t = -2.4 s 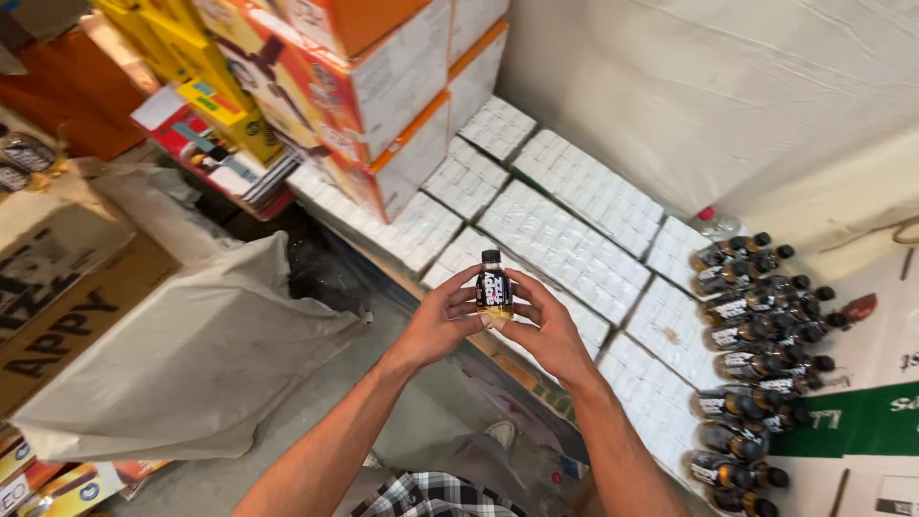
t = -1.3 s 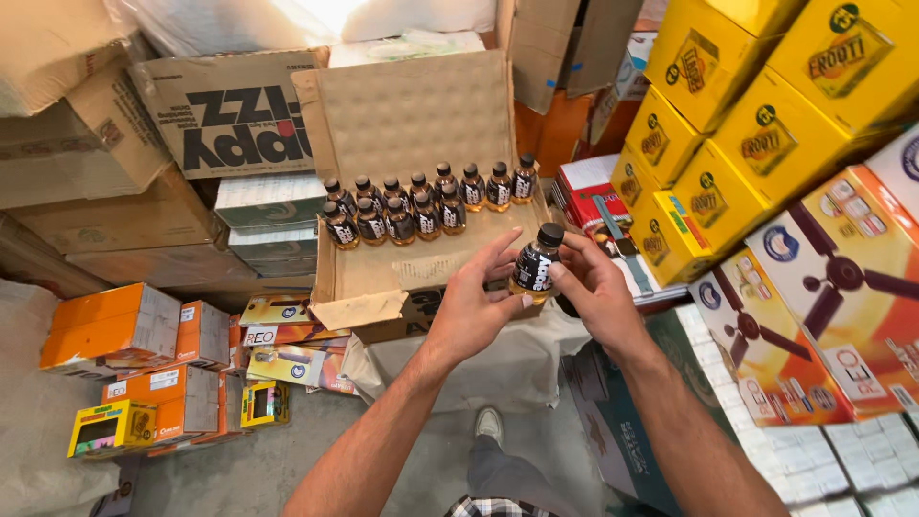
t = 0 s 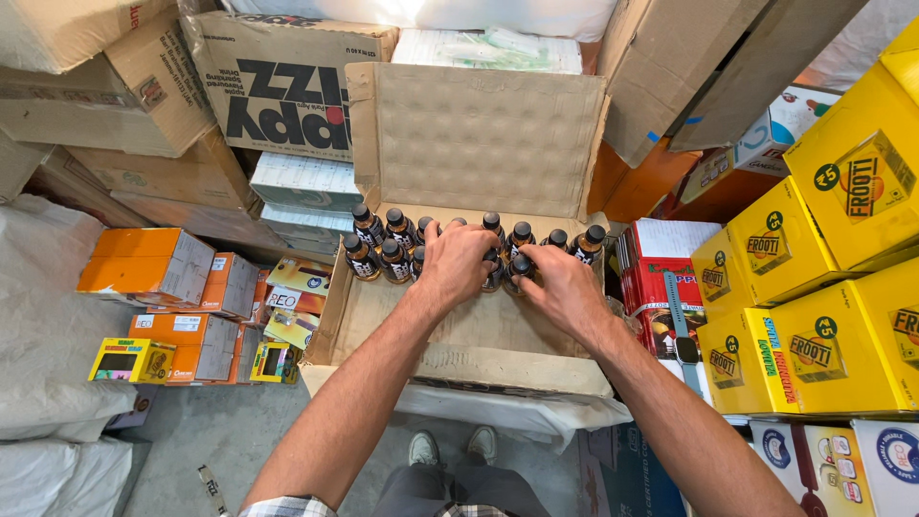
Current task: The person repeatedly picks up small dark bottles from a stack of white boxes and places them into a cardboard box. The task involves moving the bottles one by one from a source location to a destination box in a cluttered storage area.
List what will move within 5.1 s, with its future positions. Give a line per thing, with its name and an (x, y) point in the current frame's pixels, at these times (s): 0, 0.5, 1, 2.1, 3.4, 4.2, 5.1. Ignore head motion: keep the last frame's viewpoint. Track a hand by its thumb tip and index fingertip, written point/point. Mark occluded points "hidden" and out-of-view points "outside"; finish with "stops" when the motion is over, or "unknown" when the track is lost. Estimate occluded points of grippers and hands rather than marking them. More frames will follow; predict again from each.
left hand: (493, 265)/(497, 248) (489, 271)/(495, 247) (492, 308)/(499, 293) outside outside outside outside
right hand: (522, 277)/(520, 249) (528, 275)/(525, 242) (570, 298)/(562, 284) outside outside outside outside

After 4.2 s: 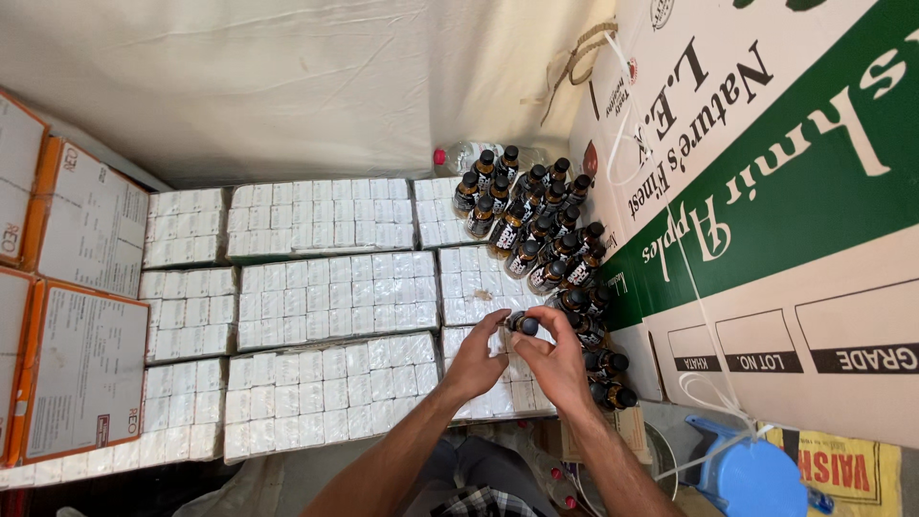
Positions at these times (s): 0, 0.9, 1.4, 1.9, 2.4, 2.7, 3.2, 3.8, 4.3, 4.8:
small dark Appy Fizz bottle: (520, 325) (325, 424) outside outside outside outside outside outside outside outside
left hand: (500, 358)/(510, 308) (338, 465)/(327, 410) outside outside outside outside outside outside outside outside
right hand: (514, 341)/(527, 309) (346, 442)/(327, 394) outside outside outside outside outside outside outside outside

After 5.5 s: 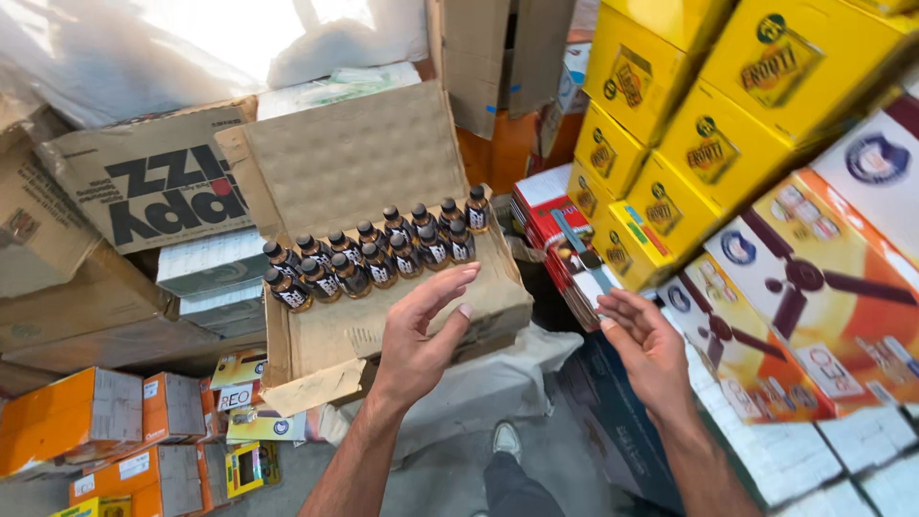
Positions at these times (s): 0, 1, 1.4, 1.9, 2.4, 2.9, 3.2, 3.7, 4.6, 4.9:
small dark Appy Fizz bottle: hidden outside outside outside outside outside outside (604, 444) (487, 218) (488, 225)
left hand: (467, 309)/(476, 274) outside outside outside outside outside outside (592, 457)/(595, 397) (471, 226)/(465, 205) (456, 233)/(461, 205)
right hand: (604, 324)/(611, 289) outside outside outside outside outside outside (627, 428)/(625, 389) (488, 209)/(475, 193) (491, 215)/(478, 202)

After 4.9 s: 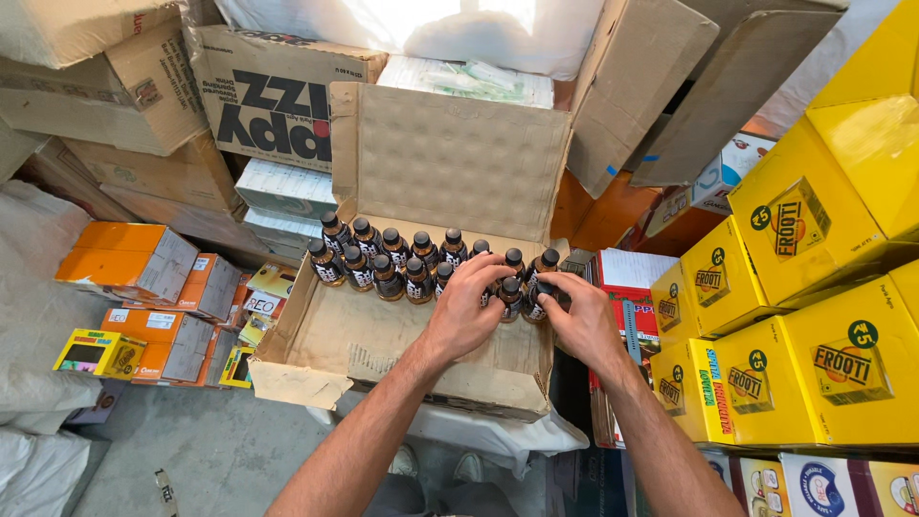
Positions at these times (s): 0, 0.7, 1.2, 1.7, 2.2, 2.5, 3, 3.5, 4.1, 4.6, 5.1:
left hand: (495, 301)/(515, 274) (499, 300)/(513, 272) (499, 303)/(510, 274) (496, 304)/(513, 277) (510, 474)/(544, 419) outside outside outside outside outside outside
right hand: (543, 295)/(536, 275) (545, 296)/(544, 271) (543, 296)/(543, 269) (564, 310)/(565, 288) (599, 489)/(612, 463) outside outside outside outside outside outside

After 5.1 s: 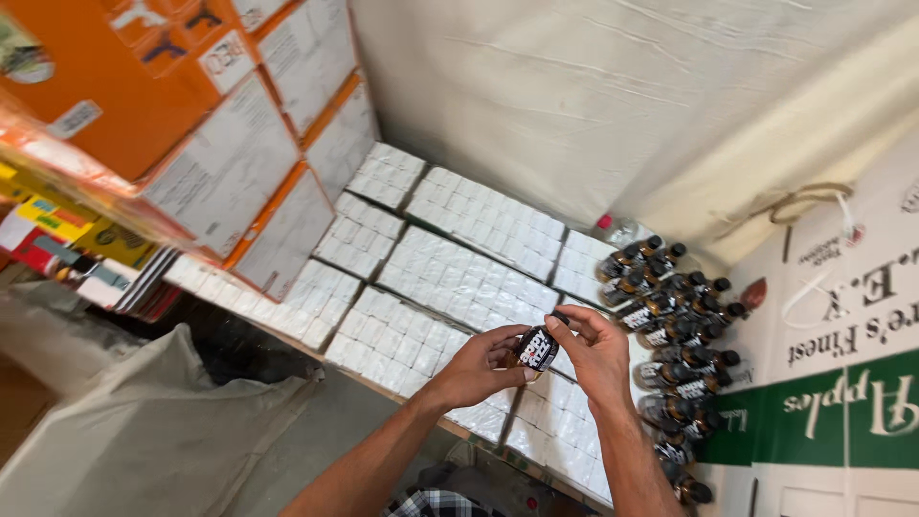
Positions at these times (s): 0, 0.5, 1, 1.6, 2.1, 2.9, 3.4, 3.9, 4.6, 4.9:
small dark Appy Fizz bottle: (540, 346) (313, 372) outside outside outside outside outside stops
left hand: (532, 376)/(531, 330) (256, 442)/(252, 380) outside outside outside outside outside outside (354, 471)/(378, 428) (465, 391)/(481, 375)
right hand: (547, 319)/(555, 307) (231, 376)/(240, 355) outside outside outside outside outside outside (476, 492)/(491, 458) (550, 435)/(555, 419)

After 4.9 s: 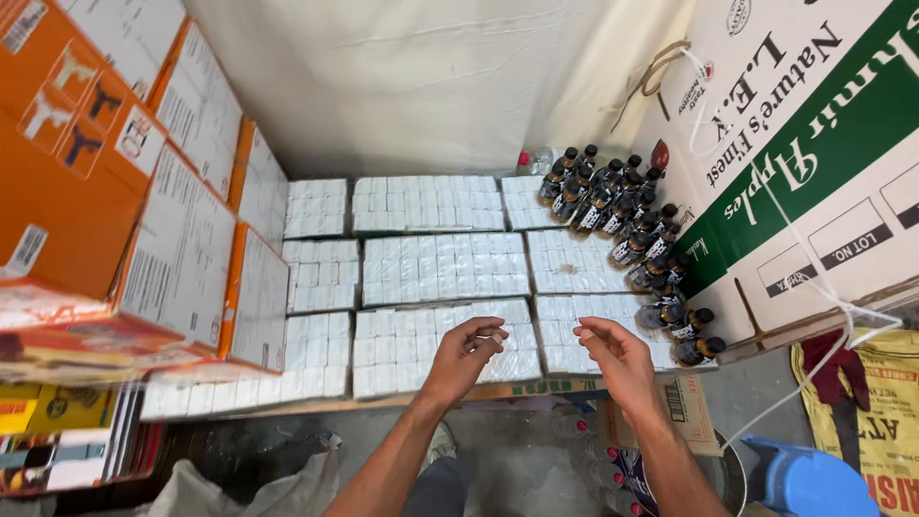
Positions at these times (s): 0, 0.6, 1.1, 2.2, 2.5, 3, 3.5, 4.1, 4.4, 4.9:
small dark Appy Fizz bottle: hidden (595, 195) (569, 190) (390, 354) outside outside outside outside outside outside
left hand: (499, 340)/(503, 322) (549, 251)/(555, 252) (565, 235)/(561, 233) (390, 356)/(402, 350) outside outside outside outside outside outside
right hand: (583, 334)/(579, 321) (592, 218)/(598, 216) (563, 191)/(565, 181) (374, 346)/(366, 327) (208, 508)/(224, 507) outside outside outside outside outside

